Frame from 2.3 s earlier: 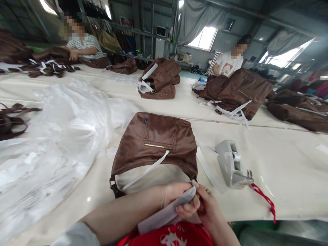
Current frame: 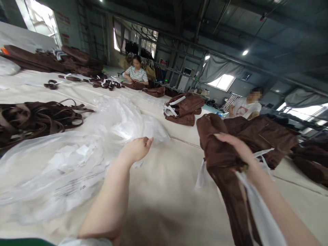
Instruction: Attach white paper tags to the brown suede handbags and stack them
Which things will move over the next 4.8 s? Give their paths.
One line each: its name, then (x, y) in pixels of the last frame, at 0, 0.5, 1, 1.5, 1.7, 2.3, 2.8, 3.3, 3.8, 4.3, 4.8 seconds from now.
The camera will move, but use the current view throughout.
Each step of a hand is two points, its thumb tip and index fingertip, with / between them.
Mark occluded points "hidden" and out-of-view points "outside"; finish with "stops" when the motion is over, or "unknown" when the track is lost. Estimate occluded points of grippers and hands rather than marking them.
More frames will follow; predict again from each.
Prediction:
brown suede handbag: hidden (179, 181) (179, 179) (181, 175) (181, 175) (180, 176) (179, 176) (180, 174) (179, 174) (179, 173) (181, 177)
left hand: (153, 139)/(149, 148) (154, 149)/(148, 151) (162, 151)/(158, 149) (196, 185)/(195, 183) (200, 188)/(198, 186) (202, 190)/(201, 189) (202, 187)/(201, 185) (203, 192)/(205, 182) (201, 185)/(203, 181) (201, 182)/(203, 177) (196, 176)/(197, 171)

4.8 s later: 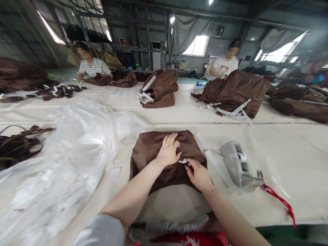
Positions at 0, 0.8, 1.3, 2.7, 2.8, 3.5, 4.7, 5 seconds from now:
brown suede handbag: (167, 159) (165, 157) (166, 155) (167, 158) (166, 158) (168, 159) (162, 154) (176, 136)
left hand: (179, 153)/(180, 148) (187, 155)/(188, 151) (187, 156)/(190, 152) (164, 137)/(158, 130) (164, 138)/(159, 131) (164, 138)/(161, 132) (136, 142)/(135, 137) (137, 143)/(142, 145)
right hand: (189, 167)/(186, 161) (190, 168)/(186, 164) (188, 168)/(187, 159) (182, 162)/(181, 162) (182, 161)/(181, 163) (187, 161)/(184, 163) (182, 155)/(179, 158) (204, 105)/(197, 114)

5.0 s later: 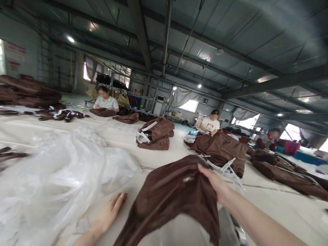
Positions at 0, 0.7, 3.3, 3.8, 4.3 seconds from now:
brown suede handbag: (172, 193) (214, 149) stops
stack of brown handbags: (155, 136) (155, 136) (155, 136) (156, 136) (159, 142)
left hand: (123, 194)/(126, 197) (124, 205)/(128, 207) (130, 218)/(127, 199) (122, 203)/(124, 198) (121, 204)/(125, 199)
right hand: (200, 164)/(193, 170) (193, 192)/(194, 194) unknown

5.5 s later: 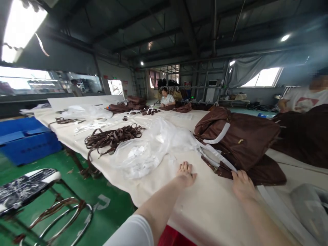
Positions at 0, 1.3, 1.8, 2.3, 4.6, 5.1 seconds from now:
stack of brown handbags: (238, 154) (232, 146) (226, 147) (235, 154) (227, 135) (227, 135)
brown suede handbag: (243, 137) (246, 137) (240, 135) (247, 135) (259, 171) (243, 179)

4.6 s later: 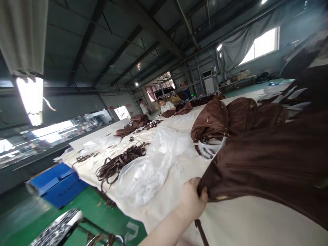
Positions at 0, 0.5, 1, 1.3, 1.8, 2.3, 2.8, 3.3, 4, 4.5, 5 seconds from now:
brown suede handbag: (274, 167) (263, 179) (255, 187) (251, 187) (223, 172) (220, 173) (222, 173) (224, 174) stops
white paper tag: hidden hidden hidden (256, 166) (241, 177) (227, 165) (235, 187) (240, 188) stops
left hand: (203, 189)/(205, 188) (183, 186)/(187, 196) (178, 168)/(179, 169) (252, 164)/(247, 158) (239, 175)/(239, 179) (227, 163)/(226, 167) (233, 186)/(235, 186) (236, 186)/(240, 191) (239, 187)/(243, 192) (235, 189)/(238, 193) (235, 188)/(240, 192)

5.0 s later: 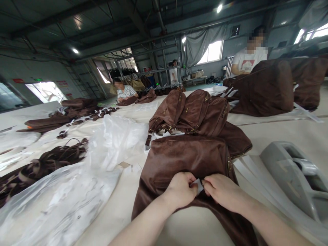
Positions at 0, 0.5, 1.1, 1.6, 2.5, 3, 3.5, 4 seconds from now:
left hand: (195, 186)/(199, 189) (203, 189)/(202, 190) (198, 188)/(204, 190) (198, 186)/(204, 188) (197, 184)/(204, 184) (202, 185)/(204, 187) (201, 192)/(204, 190) (201, 188)/(203, 190)
right hand: (206, 181)/(209, 195) (205, 181)/(206, 194) (207, 190)/(205, 194) (208, 185)/(205, 189) (209, 184)/(205, 188) (209, 186)/(209, 192) (312, 182)/(309, 177) outside

